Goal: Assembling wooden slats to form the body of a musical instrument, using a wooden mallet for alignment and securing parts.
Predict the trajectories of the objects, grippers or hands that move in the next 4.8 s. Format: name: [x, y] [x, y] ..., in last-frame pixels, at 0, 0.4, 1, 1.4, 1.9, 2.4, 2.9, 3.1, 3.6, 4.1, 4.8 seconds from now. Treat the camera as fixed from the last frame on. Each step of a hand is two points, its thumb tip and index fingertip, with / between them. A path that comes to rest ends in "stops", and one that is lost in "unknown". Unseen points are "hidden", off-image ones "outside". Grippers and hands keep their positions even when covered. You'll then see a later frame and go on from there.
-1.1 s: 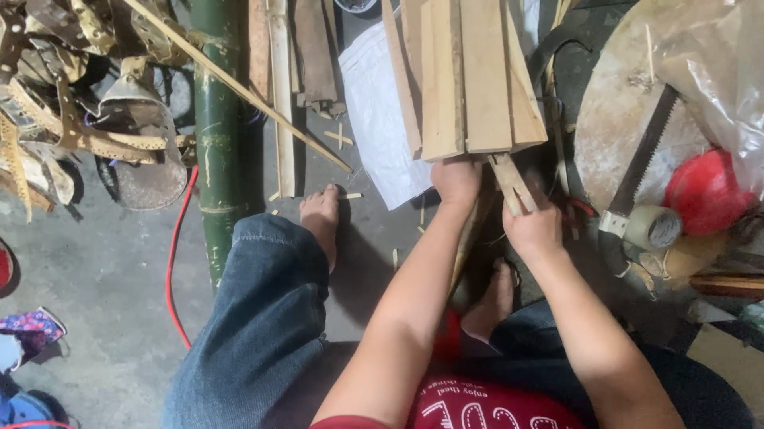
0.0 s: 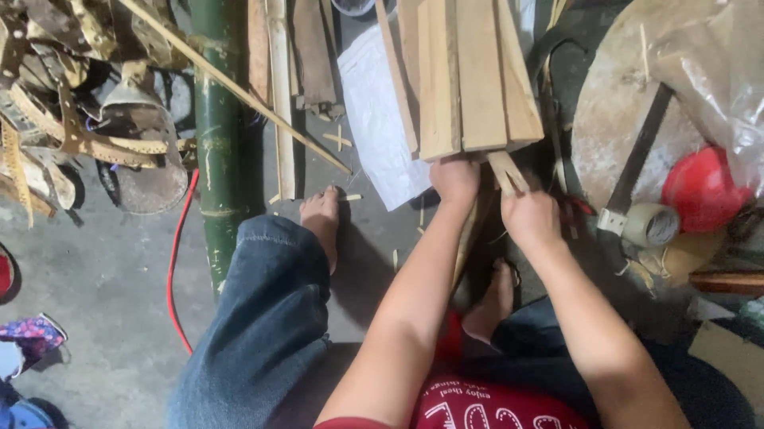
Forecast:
wooden slat instrument body: [468, 74] [468, 76] [462, 72] [461, 77] [445, 64] [441, 70] [449, 65] [450, 58] [473, 60] [461, 63] [455, 72]
claw hammer with wooden handle: [506, 173] [509, 177] [505, 175] [523, 191] [571, 192] [564, 174] [569, 186] [571, 190] [575, 202] stops
left hand: [470, 160]/[465, 166] [470, 160]/[465, 165] [468, 161]/[462, 165] [473, 159]/[465, 162] [417, 157]/[369, 149] [420, 146]/[381, 118] [419, 136]/[389, 98] [425, 128]/[397, 83] [439, 127]/[436, 64] [386, 82]/[399, 69] [417, 81]/[397, 63]
right hand: [508, 193]/[519, 202] [508, 190]/[511, 188] [503, 191]/[517, 190] [521, 214]/[534, 200] [561, 209]/[579, 204] [558, 185]/[567, 166] [494, 142]/[505, 73] [495, 140]/[514, 74] [479, 139]/[514, 93] [467, 144]/[504, 102] [474, 150]/[504, 100]

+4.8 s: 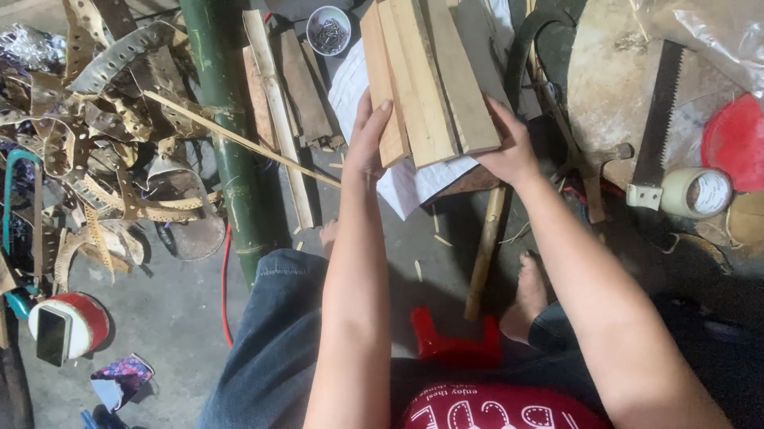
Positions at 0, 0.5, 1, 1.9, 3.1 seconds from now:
wooden slat instrument body: [427, 77] [417, 92] [419, 93] [428, 83] [450, 70]
left hand: [384, 101]/[372, 85] [383, 123]/[362, 101] [397, 127]/[367, 99] [391, 111]/[376, 93] [420, 103]/[398, 95]
right hand: [459, 149]/[475, 95] [458, 155]/[467, 92] [458, 155]/[471, 97] [465, 143]/[477, 91] [495, 144]/[496, 139]

